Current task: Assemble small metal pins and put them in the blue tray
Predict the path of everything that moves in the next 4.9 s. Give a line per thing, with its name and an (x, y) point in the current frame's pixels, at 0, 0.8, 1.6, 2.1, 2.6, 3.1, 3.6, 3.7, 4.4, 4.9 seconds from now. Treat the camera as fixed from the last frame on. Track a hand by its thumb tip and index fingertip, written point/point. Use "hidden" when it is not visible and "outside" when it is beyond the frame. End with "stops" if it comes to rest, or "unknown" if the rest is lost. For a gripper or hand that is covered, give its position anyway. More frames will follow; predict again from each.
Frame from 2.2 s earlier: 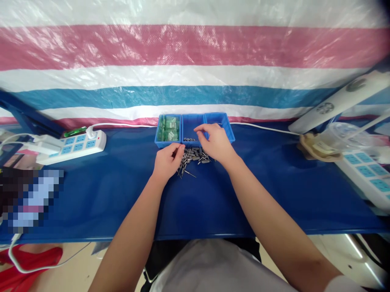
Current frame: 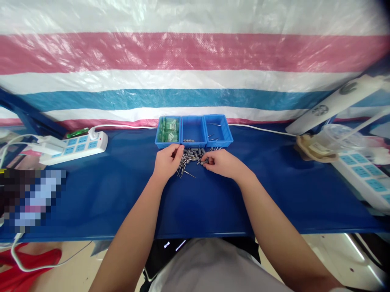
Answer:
small metal pin: (204, 161) (191, 152) stops
left hand: (182, 148)/(182, 152) (189, 156)/(194, 148) (190, 153)/(190, 151) (190, 153)/(191, 147) (190, 153)/(191, 149) stops
right hand: (207, 165)/(202, 164) (195, 152)/(194, 152) (193, 152)/(192, 148) stops

